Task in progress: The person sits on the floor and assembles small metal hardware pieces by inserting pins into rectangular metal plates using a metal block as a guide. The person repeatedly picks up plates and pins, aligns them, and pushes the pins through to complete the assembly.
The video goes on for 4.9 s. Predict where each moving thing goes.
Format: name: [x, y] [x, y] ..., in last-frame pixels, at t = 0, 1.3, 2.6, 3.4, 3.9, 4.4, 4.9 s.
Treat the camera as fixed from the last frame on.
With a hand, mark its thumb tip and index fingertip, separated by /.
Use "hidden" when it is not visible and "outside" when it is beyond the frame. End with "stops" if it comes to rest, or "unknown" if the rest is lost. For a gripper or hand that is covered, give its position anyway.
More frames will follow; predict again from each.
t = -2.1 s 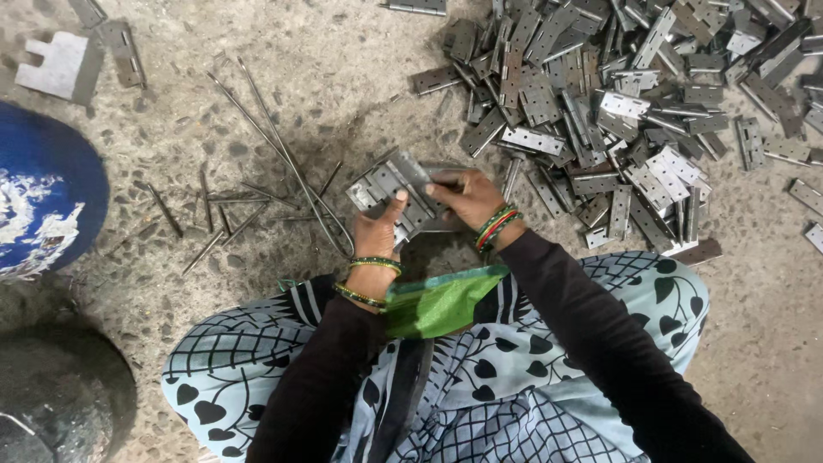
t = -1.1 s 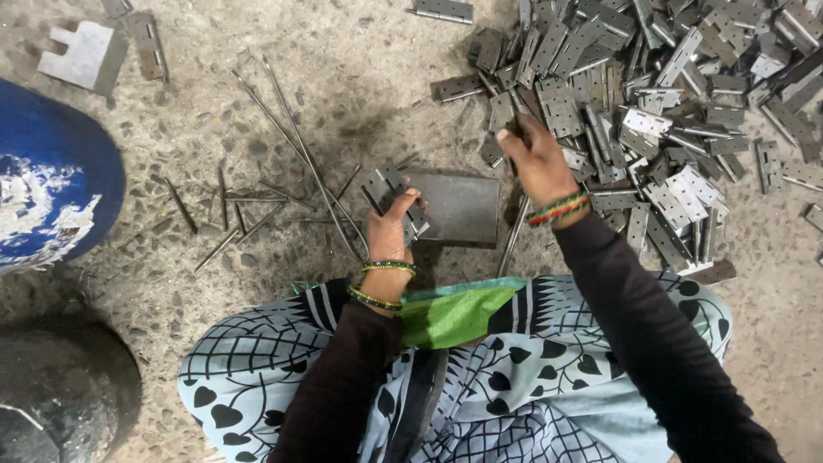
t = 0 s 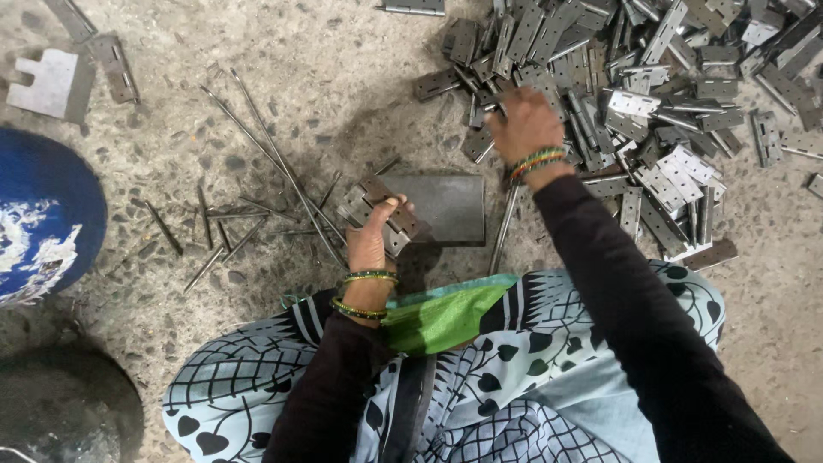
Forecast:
dark metal hinge: [495, 105] [435, 182] hidden hidden hidden hidden hidden
dark metal hinge: hidden hidden [484, 106] [389, 201] hidden hidden hidden
dark metal hinge: hidden hidden hidden hidden [500, 98] [457, 195] [412, 198]
left hand: [392, 205]/[392, 198] [401, 200]/[394, 197] [385, 192]/[385, 186] [377, 191]/[379, 184] [380, 192]/[382, 182] [379, 189]/[377, 182] [388, 193]/[381, 189]
right hand: [484, 126]/[500, 109] [439, 193]/[445, 198] [502, 144]/[507, 126] [413, 221]/[415, 191] [497, 130]/[513, 106] [452, 180]/[457, 175] [436, 194]/[430, 220]

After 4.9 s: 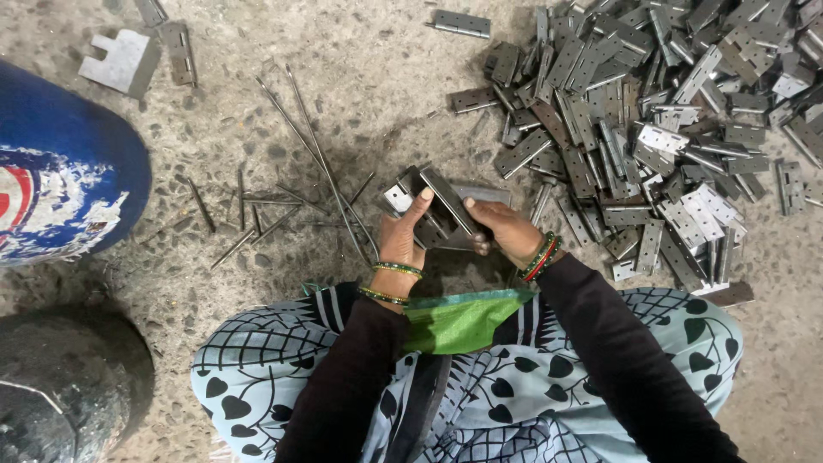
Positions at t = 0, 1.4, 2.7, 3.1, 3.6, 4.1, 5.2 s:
first stack of metal hinges: [417, 206] [417, 210] [418, 205] [426, 207] [417, 198] [432, 195] [456, 203]
thick metal rod: [539, 207] [539, 207] [539, 207] [539, 207] [539, 207] [516, 253] [491, 167]
rusty metal hinge: hidden [474, 196] [443, 197] [450, 195] hidden hidden hidden
left hand: [428, 193]/[420, 189] [423, 189]/[428, 190] [426, 198]/[413, 190] [423, 205]/[415, 188] [413, 192]/[415, 183] [439, 193]/[433, 184] [473, 221]/[467, 185]
right hand: [473, 201]/[462, 225] [488, 182]/[485, 204] [460, 198]/[458, 200] [468, 191]/[451, 193] [448, 220]/[450, 184] [504, 223]/[518, 218] [520, 223]/[514, 220]

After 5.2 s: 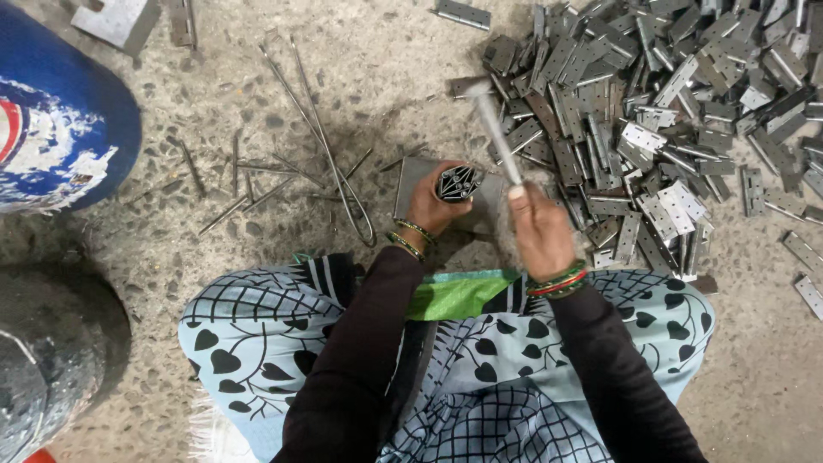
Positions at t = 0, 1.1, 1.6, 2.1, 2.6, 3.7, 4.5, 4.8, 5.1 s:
first stack of metal hinges: [455, 184] [452, 182] [332, 130] hidden hidden hidden hidden hidden hidden
thick metal rod: [498, 139] [473, 175] [513, 188] [516, 201] stops
second stack of metal hinges: hidden hidden hidden hidden hidden [439, 169] [416, 172] [402, 178] [421, 184]
dark metal hinge: hidden hidden hidden hidden hidden hidden [504, 111] [459, 177] [446, 183]
left hand: [471, 202]/[467, 167] [467, 201]/[456, 168] [320, 142]/[312, 118] outside [238, 230]/[149, 181] [422, 160]/[431, 163] [422, 156]/[421, 153] [429, 171]/[421, 176] [447, 181]/[438, 180]
right hand: [520, 198]/[513, 198] [495, 206]/[502, 218] [525, 222]/[537, 216] [563, 160]/[582, 146] [523, 152]/[520, 164] [472, 159]/[475, 185] [509, 137]/[501, 112] [463, 193]/[466, 158] [452, 197]/[461, 175]

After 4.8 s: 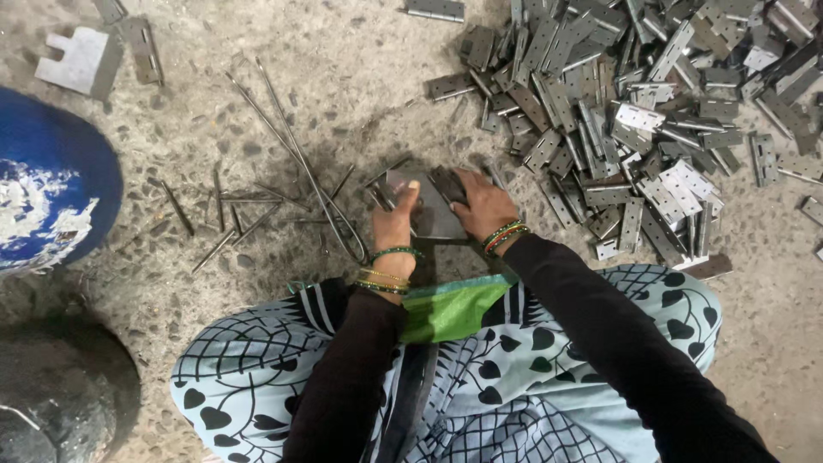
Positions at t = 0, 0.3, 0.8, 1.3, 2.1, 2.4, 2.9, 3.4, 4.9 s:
second stack of metal hinges: [390, 193] [409, 199] [423, 195] [411, 204] [400, 199] [403, 205] [414, 197] [408, 190] [398, 198]
grey metal hinge: hidden hidden hidden [531, 133] [482, 156] [468, 154] [437, 185] hidden hidden
left hand: [416, 185]/[410, 189] [435, 195]/[427, 193] [423, 189]/[412, 194] [419, 181]/[422, 176] [406, 178]/[413, 180] [414, 180]/[409, 188] [425, 185]/[415, 181] [423, 178]/[418, 167] [421, 184]/[413, 177]
right hand: [454, 204]/[455, 168] [442, 211]/[450, 187] [460, 188]/[455, 186] [513, 149]/[548, 131] [485, 175]/[479, 162] [477, 181]/[474, 190] [454, 189]/[456, 183] [562, 137]/[565, 131] [465, 193]/[482, 166]

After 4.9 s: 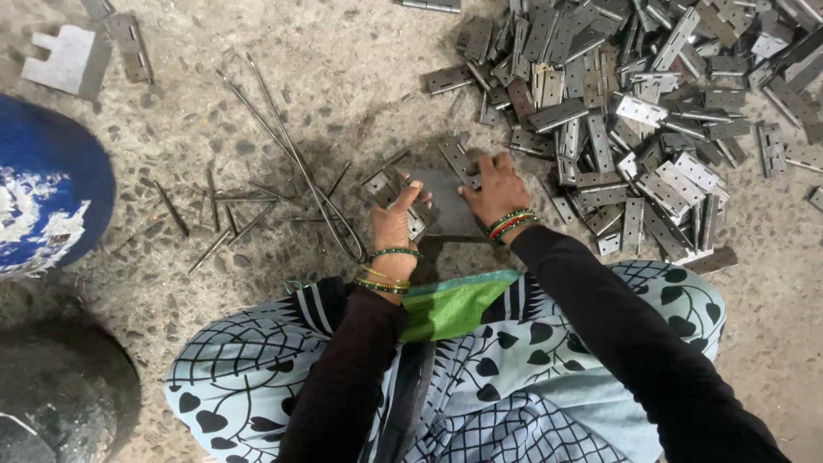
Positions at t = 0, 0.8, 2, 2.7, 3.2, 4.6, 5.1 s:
second stack of metal hinges: [395, 202] [395, 207] [395, 204] [387, 207] [406, 191] hidden [338, 216]
grey metal hinge: [459, 163] [432, 190] hidden hidden hidden hidden hidden
grey metal hinge: hidden hidden [552, 128] [453, 184] [437, 167] hidden hidden
left hand: [417, 187]/[409, 181] [429, 189]/[413, 178] [404, 185]/[405, 180] [394, 182]/[394, 187] [419, 177]/[401, 205] unknown
right hand: [464, 194]/[479, 166] [456, 216]/[446, 199] [558, 137]/[561, 105] [460, 170]/[458, 202] [447, 189]/[455, 174] [482, 225]/[478, 211] [446, 191]/[446, 183]

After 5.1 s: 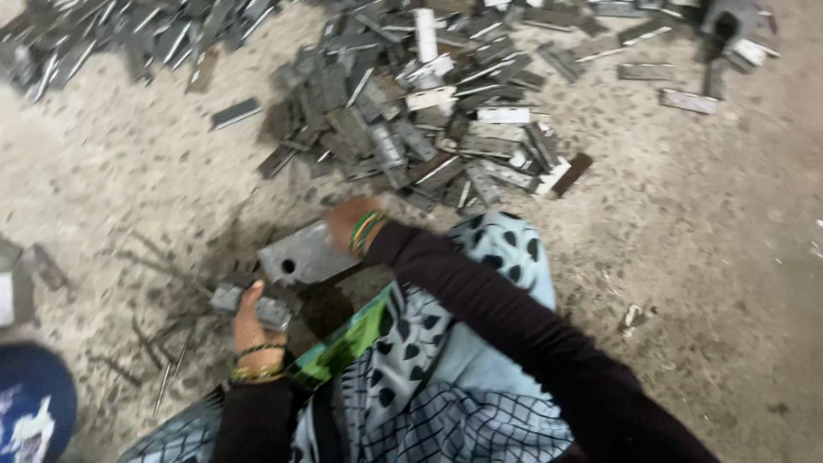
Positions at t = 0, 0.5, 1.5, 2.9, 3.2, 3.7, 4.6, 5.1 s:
second stack of metal hinges: [253, 304] [274, 286] [287, 272] [267, 271] [256, 271] [256, 273] [248, 274] [264, 271]
grey metal hinge: hidden [394, 135] [325, 225] hidden hidden hidden hidden hidden
dark metal hinge: hidden hidden hidden hidden [364, 176] [318, 233] [328, 216] [284, 245]
left hand: [257, 286]/[265, 283] [273, 268]/[283, 264] [282, 253]/[287, 255] [262, 262]/[266, 252] [248, 261]/[255, 248] [243, 262]/[244, 257] [238, 262]/[244, 253] [265, 253]/[262, 249]
right hand: [346, 234]/[346, 227] [396, 153]/[417, 125] [319, 228]/[340, 229] [327, 201]/[332, 191] [369, 180]/[373, 159] [334, 245]/[310, 218] [321, 210]/[337, 212] [290, 244]/[303, 235]

